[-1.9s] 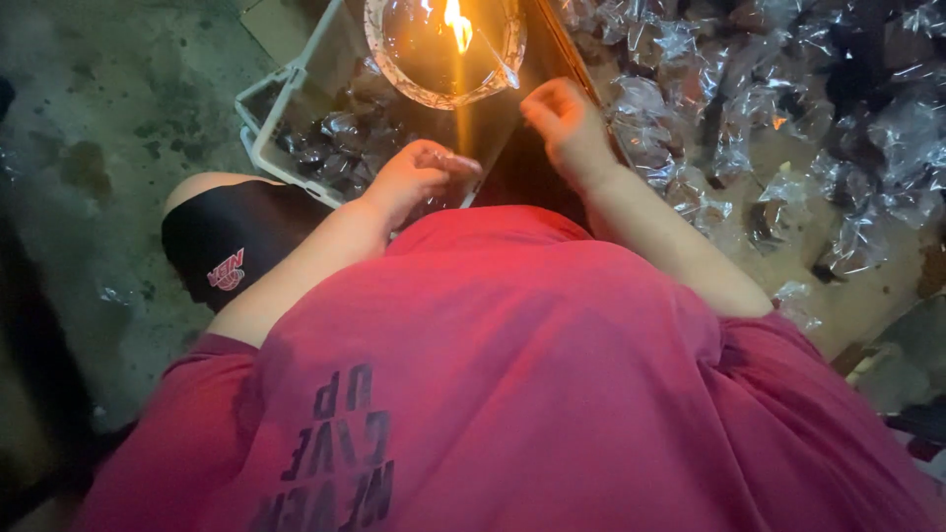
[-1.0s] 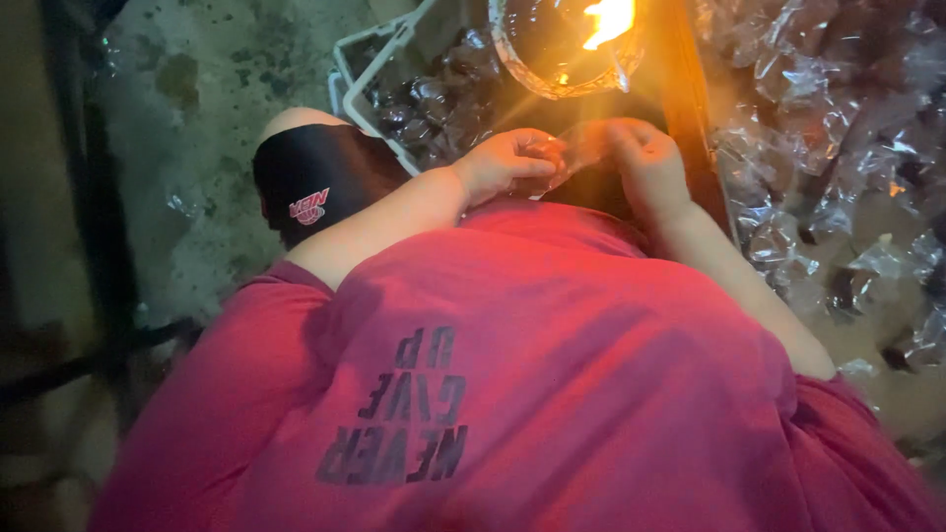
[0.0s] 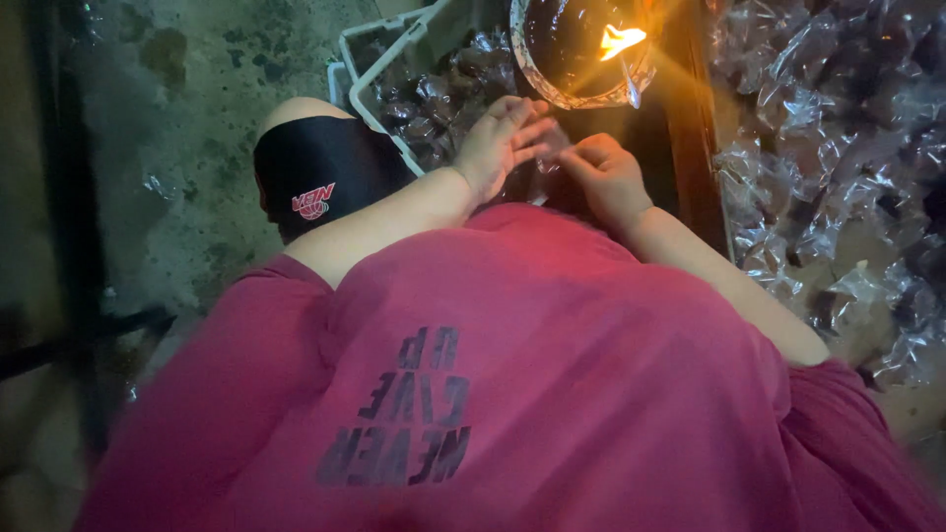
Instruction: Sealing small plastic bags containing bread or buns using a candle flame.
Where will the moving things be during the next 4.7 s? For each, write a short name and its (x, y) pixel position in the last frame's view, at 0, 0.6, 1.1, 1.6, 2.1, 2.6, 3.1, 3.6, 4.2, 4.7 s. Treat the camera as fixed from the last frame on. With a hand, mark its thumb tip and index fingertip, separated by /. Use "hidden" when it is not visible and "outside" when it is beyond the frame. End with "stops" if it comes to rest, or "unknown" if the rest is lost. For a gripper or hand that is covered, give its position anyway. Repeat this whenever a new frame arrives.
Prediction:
bun in clear plastic bag: (541, 168) (588, 134) (564, 170) hidden hidden hidden hidden hidden hidden hidden
bun in clear plastic bag: hidden hidden hidden (786, 100) (687, 96) (549, 176) (548, 172) (599, 123) (557, 172) hidden
left hand: (528, 106)/(529, 112) (560, 155)/(556, 139) (548, 173)/(552, 160) (530, 155)/(523, 138) (568, 158)/(568, 151) (563, 159)/(561, 155) (561, 142)/(561, 136) (550, 123)/(554, 117) (570, 176)/(565, 159) (540, 164)/(531, 141)
right hand: (565, 155)/(562, 161) (594, 120)/(598, 126) (607, 139)/(603, 131) (750, 116)/(802, 81) (677, 123)/(724, 70) (567, 159)/(568, 160) (564, 149)/(565, 149) (617, 88)/(603, 103) (571, 153)/(588, 160) (781, 145)/(796, 134)

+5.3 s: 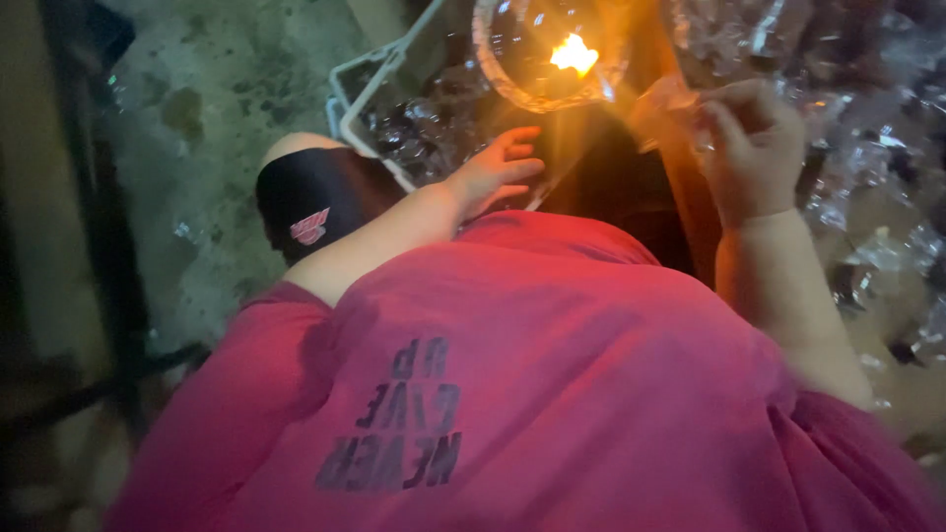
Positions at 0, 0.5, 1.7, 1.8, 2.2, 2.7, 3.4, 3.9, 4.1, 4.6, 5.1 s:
bun in clear plastic bag: (664, 115) (543, 191) (529, 164) (556, 143) (558, 137) (555, 168) hidden hidden hidden hidden hidden
bun in clear plastic bag: hidden hidden hidden hidden hidden hidden (706, 93) (547, 166) (551, 159) (547, 169) (541, 167)
left hand: (538, 163)/(539, 137) (552, 192)/(564, 154) (521, 128)/(520, 122) (521, 129)/(522, 110) (537, 145)/(538, 124) (544, 178)/(536, 179) (540, 165)/(539, 146) (547, 175)/(553, 143) (543, 170)/(550, 139) (548, 191)/(555, 163) (543, 171)/(549, 148)
right hand: (704, 109)/(705, 110) (551, 170)/(563, 166) (543, 146)/(545, 167) (568, 118)/(554, 130) (576, 93)/(576, 108) (578, 140)/(578, 129) (718, 87)/(723, 99) (572, 144)/(588, 137) (581, 134)/(591, 146) (547, 176)/(546, 144) (564, 166)/(576, 123)

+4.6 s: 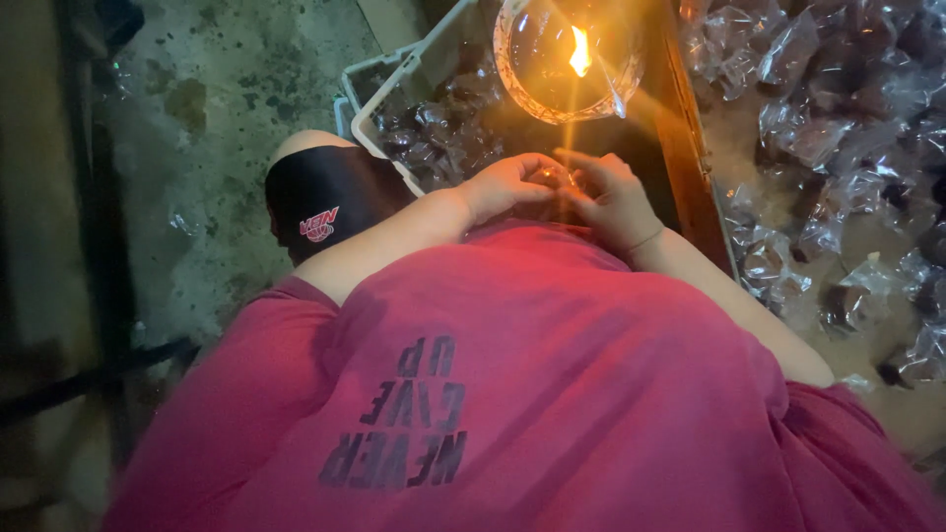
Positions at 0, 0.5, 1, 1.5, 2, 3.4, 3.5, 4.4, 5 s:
bun in clear plastic bag: (559, 180) (553, 178) (564, 158) (551, 182) (588, 140) hidden hidden hidden hidden
left hand: (558, 201)/(566, 175) (553, 182)/(560, 160) (550, 175)/(548, 152) (556, 165)/(555, 157) (545, 144)/(541, 136) (482, 172)/(456, 150) (485, 170)/(455, 146) (503, 124)/(491, 126) (522, 181)/(511, 157)
right hand: (558, 187)/(560, 156) (575, 178)/(590, 137) (597, 160)/(633, 100) (561, 166)/(560, 163) (595, 106)/(594, 109) (667, 152)/(713, 99) (659, 157)/(707, 104) (662, 154)/(712, 124) (661, 157)/(707, 118)

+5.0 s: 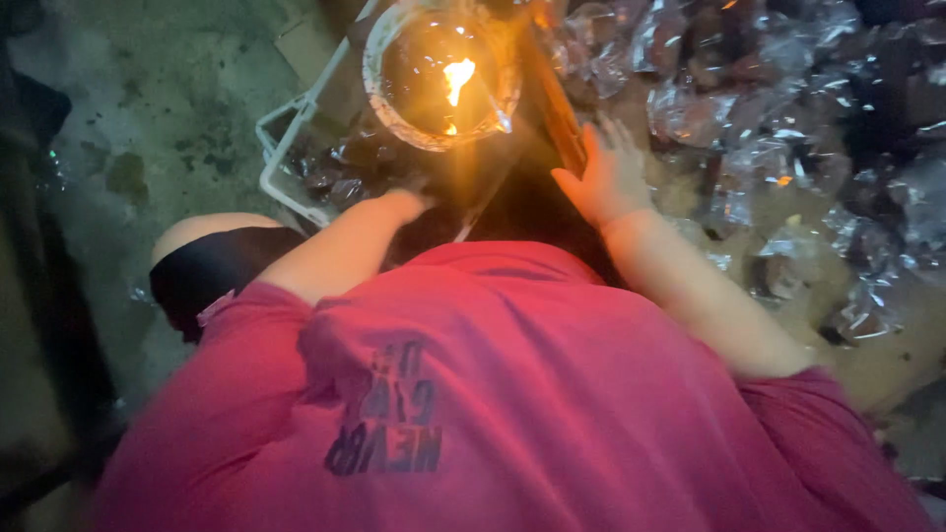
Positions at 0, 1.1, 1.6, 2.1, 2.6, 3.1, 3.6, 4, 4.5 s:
bun in clear plastic bag: hidden hidden hidden (657, 86) (644, 101) stops
left hand: (445, 201)/(434, 178) (243, 233)/(212, 220) (248, 238)/(218, 223) (427, 246)/(406, 229) (446, 245)/(433, 244) (463, 249)/(455, 243) (361, 263)/(353, 258) (381, 248)/(366, 259) (444, 234)/(448, 223)
right hand: (549, 169)/(589, 123) outside outside (650, 108)/(689, 123) (647, 131)/(676, 115) (648, 138)/(683, 94) (650, 139)/(680, 98) (654, 140)/(676, 104) (665, 144)/(659, 112)

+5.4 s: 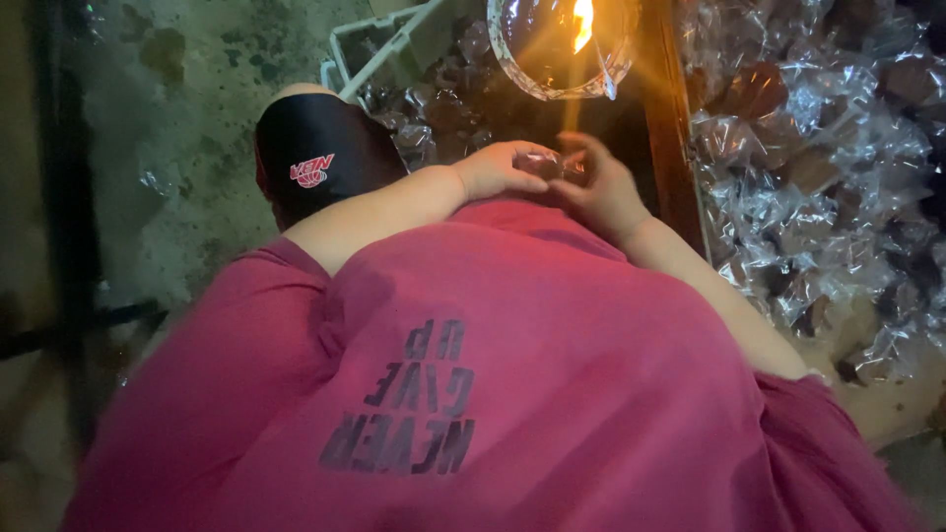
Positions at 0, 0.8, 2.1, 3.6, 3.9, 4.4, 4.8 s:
bun in clear plastic bag: (547, 166) (524, 170) hidden hidden hidden hidden hidden
bun in clear plastic bag: hidden hidden (667, 127) (548, 148) (548, 149) (516, 163) (567, 116)
left hand: (550, 192)/(558, 153) (534, 144)/(530, 136) (507, 163)/(500, 135) (544, 160)/(541, 131) (546, 172)/(549, 140) (527, 124)/(522, 122) (526, 120)/(526, 116)
right hand: (557, 180)/(566, 139) (526, 156)/(526, 160) (672, 147)/(655, 117) (574, 140)/(596, 124) (565, 140)/(568, 151) (524, 155)/(527, 157) (586, 79)/(582, 95)

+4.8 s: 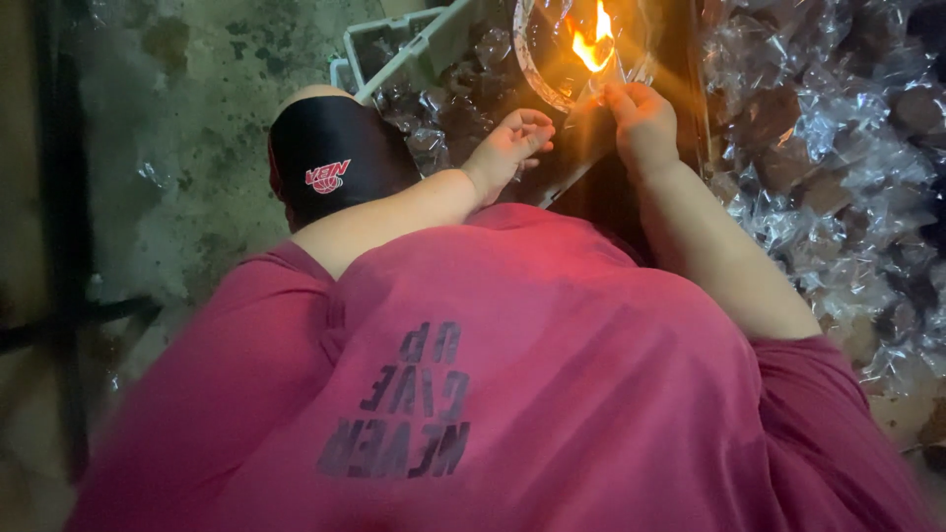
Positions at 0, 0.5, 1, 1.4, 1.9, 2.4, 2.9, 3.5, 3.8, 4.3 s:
bun in clear plastic bag: (588, 127) (558, 162) hidden hidden hidden hidden hidden hidden hidden hidden
bun in clear plastic bag: (772, 114) (772, 114) (772, 112) (757, 133) (554, 181) (545, 171) (591, 124) (567, 170) hidden hidden
bun in clear plastic bag: hidden hidden hidden hidden hidden hidden hidden hidden (766, 146) (683, 116)
left hand: (549, 129)/(548, 126) (554, 170)/(558, 158) (526, 175)/(525, 153) (551, 173)/(552, 160) (563, 161)/(562, 161) (551, 133)/(551, 127) (552, 144)/(550, 120) (547, 174)/(554, 158) (527, 167)/(530, 147) (562, 166)/(563, 156)
right hand: (610, 91)/(605, 107) (578, 143)/(581, 166) (745, 112)/(789, 88) (760, 121)/(750, 125) (565, 161)/(575, 158) (556, 155)/(559, 156) (600, 103)/(598, 105) (608, 139)/(610, 134) (756, 158)/(776, 123) (696, 134)/(744, 96)

